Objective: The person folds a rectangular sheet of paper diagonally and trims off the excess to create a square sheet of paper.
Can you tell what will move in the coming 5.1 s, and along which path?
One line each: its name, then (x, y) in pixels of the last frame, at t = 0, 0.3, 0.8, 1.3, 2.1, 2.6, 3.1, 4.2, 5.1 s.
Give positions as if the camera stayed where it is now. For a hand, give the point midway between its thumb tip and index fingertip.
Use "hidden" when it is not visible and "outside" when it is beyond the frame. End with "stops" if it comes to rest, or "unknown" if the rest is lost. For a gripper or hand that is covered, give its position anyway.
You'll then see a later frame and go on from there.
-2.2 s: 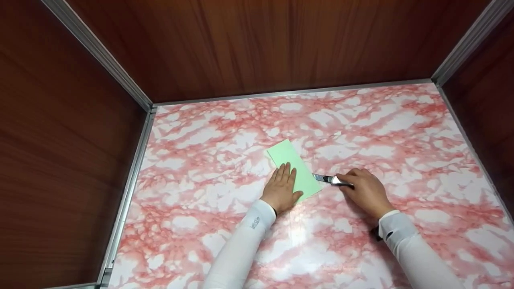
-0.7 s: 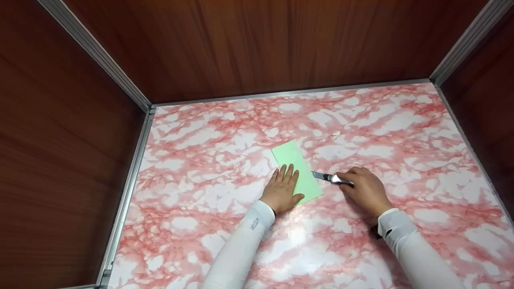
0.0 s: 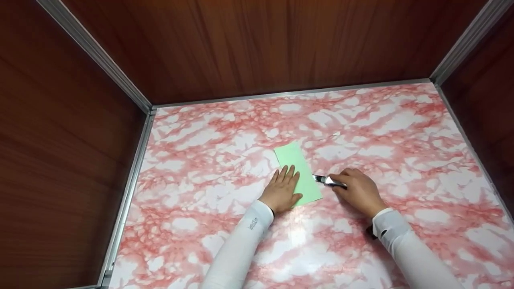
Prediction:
black and silver utility knife: (328, 181) (328, 181) (329, 180) (334, 177) (324, 173) (322, 172) (328, 172) (329, 172) (325, 169)
right hand: (334, 180) (334, 180) (334, 179) (341, 177) (330, 173) (328, 171) (334, 171) (335, 171) (330, 167)

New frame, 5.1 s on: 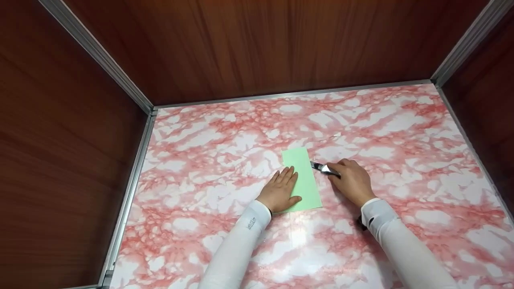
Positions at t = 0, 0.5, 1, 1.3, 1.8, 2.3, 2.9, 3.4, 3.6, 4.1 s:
black and silver utility knife: (325, 169) (322, 167) (322, 168) (323, 167) (326, 166) (322, 164) (328, 161) (327, 161) (321, 160) (321, 157)
right hand: (331, 168) (328, 166) (328, 166) (329, 165) (333, 164) (327, 163) (333, 160) (331, 160) (327, 158) (328, 156)

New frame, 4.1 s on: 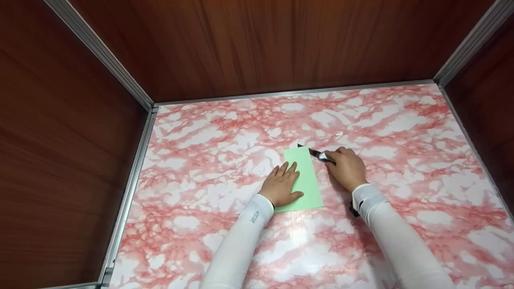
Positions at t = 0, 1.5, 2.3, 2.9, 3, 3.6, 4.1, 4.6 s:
black and silver utility knife: (323, 157) (383, 159) (387, 161) stops
right hand: (330, 155) (387, 158) (353, 157) (308, 186) (307, 188) (305, 187) (303, 186) (300, 186)

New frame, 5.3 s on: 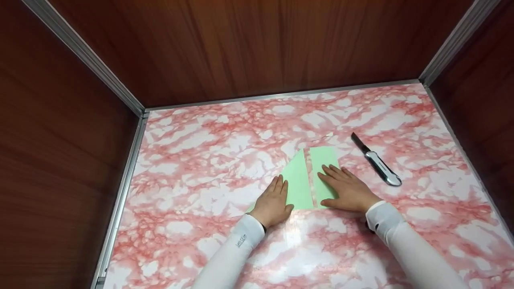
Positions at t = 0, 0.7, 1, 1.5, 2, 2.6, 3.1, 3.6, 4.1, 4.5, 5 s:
light green paper sheet: (293, 187) (293, 187) (293, 187) (293, 187) (291, 185) (294, 186) (296, 180) (294, 179) (288, 174) (286, 178) (286, 181)
light green paper strip: (328, 177) (342, 175) stops
right hand: (323, 185) (336, 183) (326, 176) (307, 176) (305, 171) (307, 173) (314, 165) (315, 165) (320, 166) (320, 171) (320, 174)

